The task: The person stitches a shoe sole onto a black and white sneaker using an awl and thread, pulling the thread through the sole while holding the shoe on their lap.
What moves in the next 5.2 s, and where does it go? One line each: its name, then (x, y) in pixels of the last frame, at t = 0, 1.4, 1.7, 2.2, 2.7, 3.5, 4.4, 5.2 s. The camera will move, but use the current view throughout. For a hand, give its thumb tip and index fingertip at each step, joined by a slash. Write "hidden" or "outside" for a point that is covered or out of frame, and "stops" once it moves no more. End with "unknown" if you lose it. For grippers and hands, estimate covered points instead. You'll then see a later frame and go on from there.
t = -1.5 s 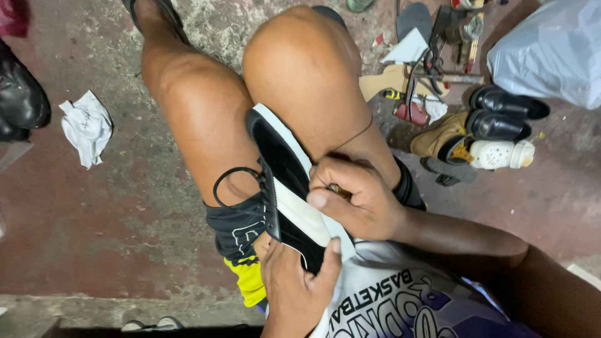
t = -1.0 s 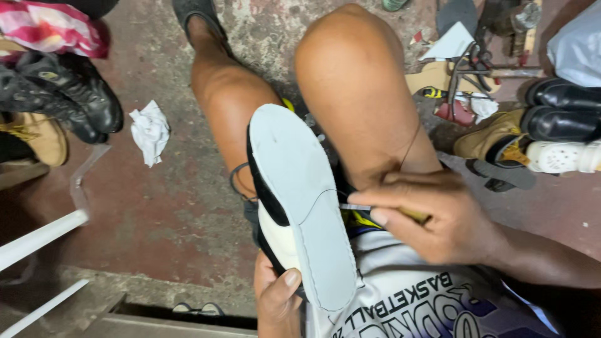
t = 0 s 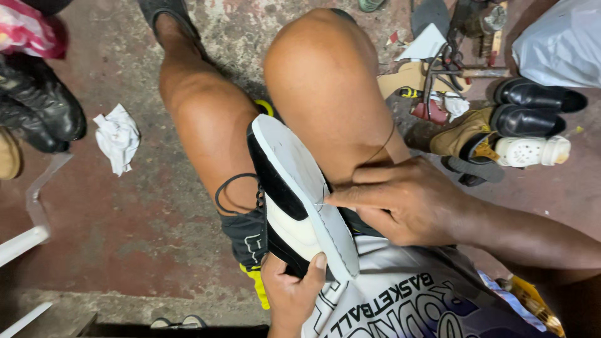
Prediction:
black and white sneaker: (300, 202) (333, 199) (339, 196) (312, 200) (300, 213) (302, 212) (291, 201) (290, 187)
wooden-handled stitching awl: (338, 203) hidden hidden (367, 184) hidden hidden (395, 194) (355, 219)
black stitching thread: (383, 147) hidden hidden hidden (372, 149) (370, 152) (348, 198) (357, 201)
left hand: (321, 255)/(314, 243) (229, 280)/(220, 270) (294, 265)/(288, 259) (287, 259)/(302, 258) (298, 248)/(302, 250) (298, 244)/(299, 258) (332, 249)/(307, 236) (359, 242)/(316, 180)
right hand: (360, 209)/(331, 196) (354, 184)/(349, 182) (356, 181)/(356, 181) (341, 196)/(338, 197) (333, 220)/(329, 212) (345, 217)/(337, 203) (373, 205)/(404, 190) (350, 234)/(351, 217)

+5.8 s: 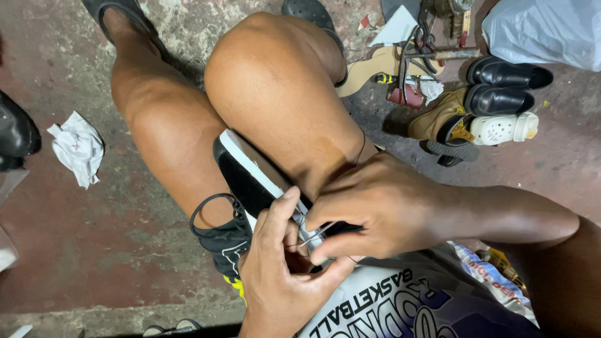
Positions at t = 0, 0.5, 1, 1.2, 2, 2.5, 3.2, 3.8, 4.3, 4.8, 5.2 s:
black and white sneaker: (265, 192) (266, 197) (268, 191) (276, 214) (286, 205) (298, 199) (285, 205) (273, 213) (275, 214) (277, 214) (297, 206)
wooden-handled stitching awl: (331, 226) (338, 228) (345, 229) (390, 179) (345, 183) (361, 190) (341, 202) (311, 199) (339, 177) (325, 172) (314, 169)
black stitching thread: (305, 239) (343, 190) (350, 164) (343, 189) hidden hidden (332, 155) (345, 147) (334, 136) (327, 156) (331, 143)
left hand: (355, 253)/(288, 189) (372, 260)/(283, 184) (341, 251)/(293, 205) (250, 278)/(253, 277) (248, 287)/(242, 281) (258, 277)/(260, 283) (288, 271)/(282, 262) (272, 249)/(280, 251) (281, 255)/(287, 246) (298, 258)/(297, 272) (299, 252)/(298, 265)
right hand: (334, 245)/(331, 228) (457, 69)/(461, 53) (355, 216)/(332, 190) (389, 169)/(353, 149) (326, 223)/(319, 169) (333, 218)/(327, 164) (318, 234)/(302, 165) (318, 234)/(306, 187) (322, 191)/(328, 207) (274, 235)/(302, 228) (293, 183)/(314, 200)

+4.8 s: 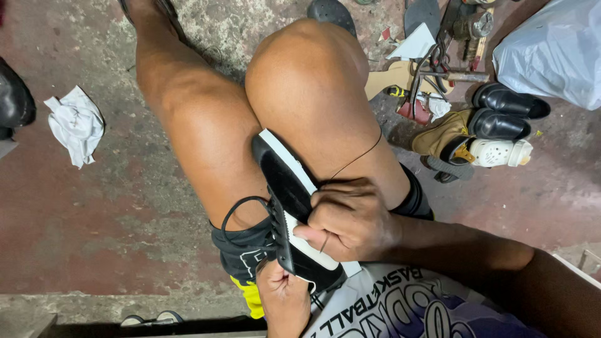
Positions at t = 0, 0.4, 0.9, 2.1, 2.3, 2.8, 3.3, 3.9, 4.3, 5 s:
black and white sneaker: (293, 211) (309, 206) (305, 203) (296, 220) (296, 219) (294, 207) (301, 209) (311, 207) (318, 203) (311, 197)
wooden-handled stitching awl: (357, 172) (345, 168) (334, 153) (359, 240) (360, 235) (332, 213) (325, 208) (354, 204) (376, 194) (375, 185)
black stitching thread: (359, 157) (366, 145) (355, 151) (355, 151) (355, 151) (355, 151) (355, 151) (355, 151) (355, 151) (343, 157)
left hand: (306, 258)/(304, 272) (308, 252)/(306, 265) (325, 259)/(321, 248) (278, 264)/(286, 221) (279, 262)/(286, 220) (298, 250)/(299, 233) (318, 253)/(315, 238) (323, 265)/(317, 253) (203, 291)/(177, 288) (268, 299)/(278, 298)
right hand: (296, 230)/(326, 226) (323, 180)/(341, 199) (319, 167)/(328, 185) (343, 240)/(313, 227) (345, 235)/(315, 222) (353, 216)/(327, 204) (361, 229)/(320, 204) (341, 214)/(343, 209) (358, 195)/(358, 192) (361, 192)/(353, 188)

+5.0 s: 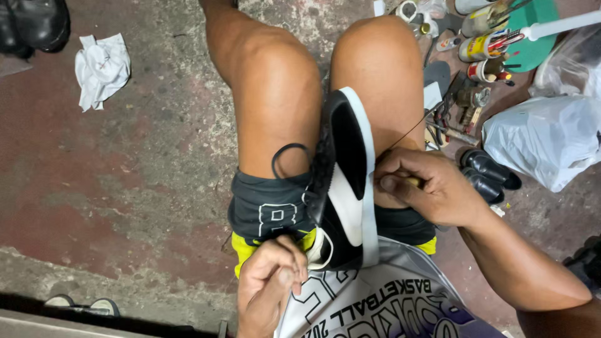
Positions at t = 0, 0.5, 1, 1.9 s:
black and white sneaker: (343, 180) (327, 194) (323, 198) (311, 207)
wooden-handled stitching awl: (406, 181) (385, 192) (378, 190) (367, 187)
black stitching thread: (406, 134) (402, 140) (389, 143) (390, 144)
left hand: (287, 266)/(294, 268) (291, 236)/(302, 234) (293, 238)/(302, 230) (294, 246)/(303, 251)
right hand: (391, 186)/(384, 181) (372, 199)/(362, 190) (374, 203)/(371, 192) (363, 202)/(384, 183)

